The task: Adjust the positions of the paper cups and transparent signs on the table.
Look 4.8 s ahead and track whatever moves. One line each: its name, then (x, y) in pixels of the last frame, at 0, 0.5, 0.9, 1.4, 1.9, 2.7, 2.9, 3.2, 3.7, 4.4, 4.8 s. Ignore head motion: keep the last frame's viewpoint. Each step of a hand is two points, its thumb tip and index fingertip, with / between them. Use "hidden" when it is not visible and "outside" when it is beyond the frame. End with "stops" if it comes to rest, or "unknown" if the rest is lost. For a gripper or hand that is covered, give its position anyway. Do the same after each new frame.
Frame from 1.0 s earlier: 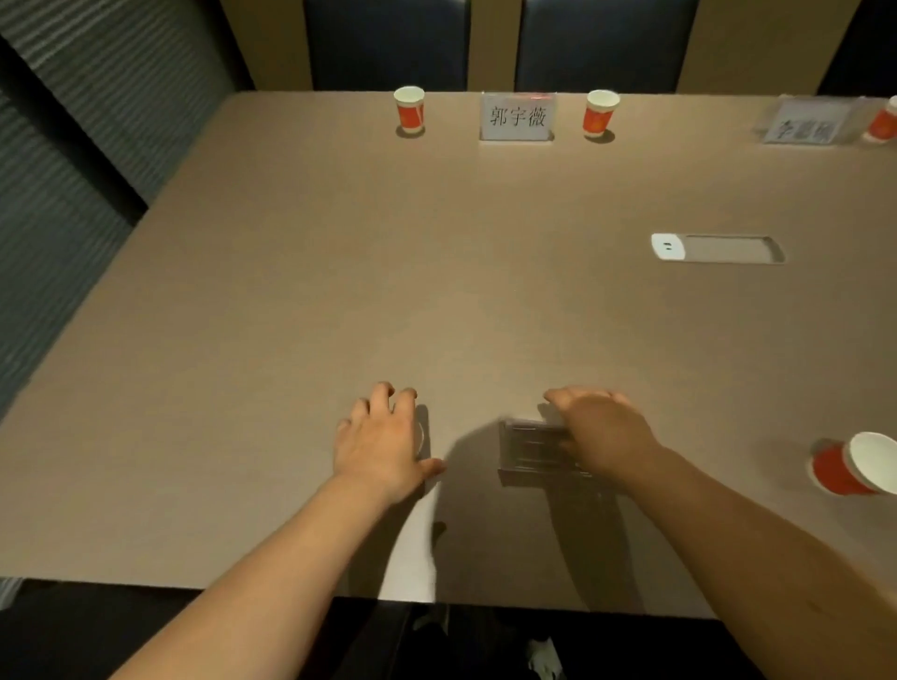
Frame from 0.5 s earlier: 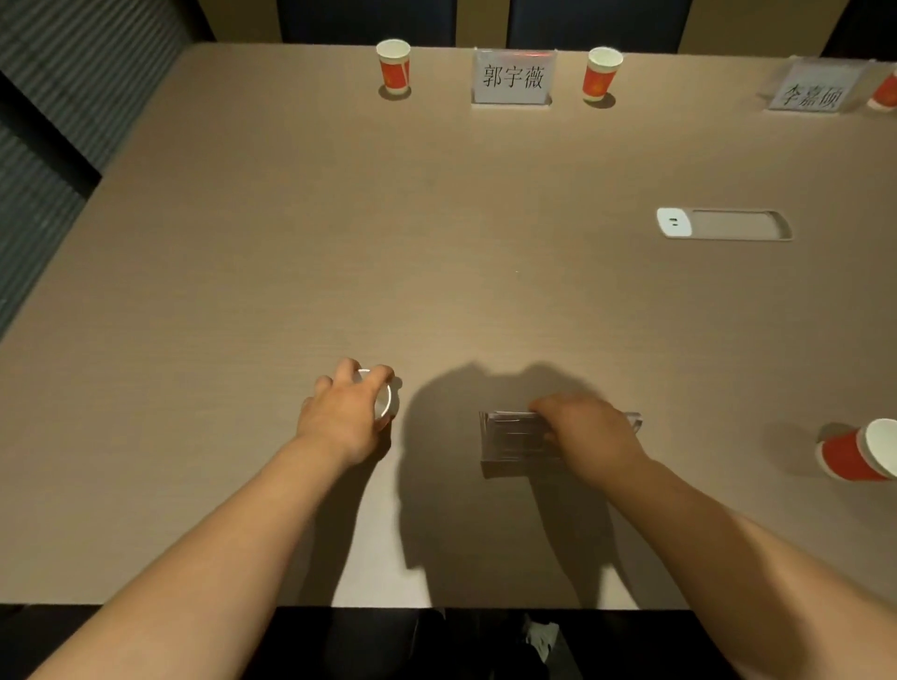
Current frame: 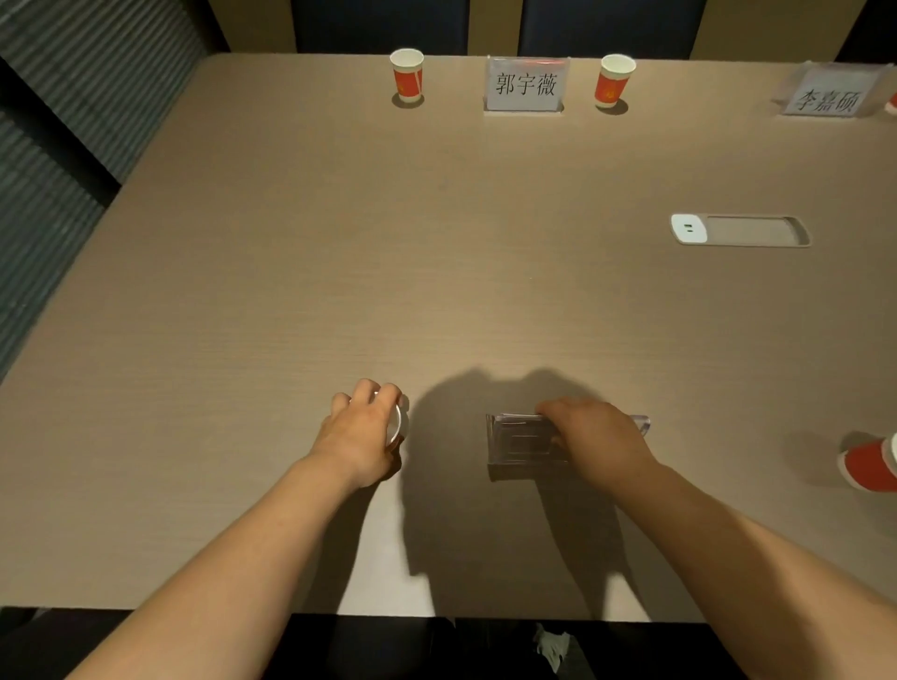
red and white paper cup: (388, 423) (362, 421) (362, 421) (362, 421) (362, 421) (362, 421) hidden hidden hidden hidden hidden
red and white paper cup: (872, 464) (872, 464) (872, 464) (872, 464) (872, 464) (879, 449) (881, 445) (884, 439) outside outside outside
left hand: (395, 455)/(401, 406) (543, 432)/(541, 425) (820, 584)/(765, 577) outside outside outside outside outside outside outside outside
right hand: (557, 433)/(541, 417) (585, 445)/(590, 429) (875, 587)/outside outside outside outside outside outside outside outside outside

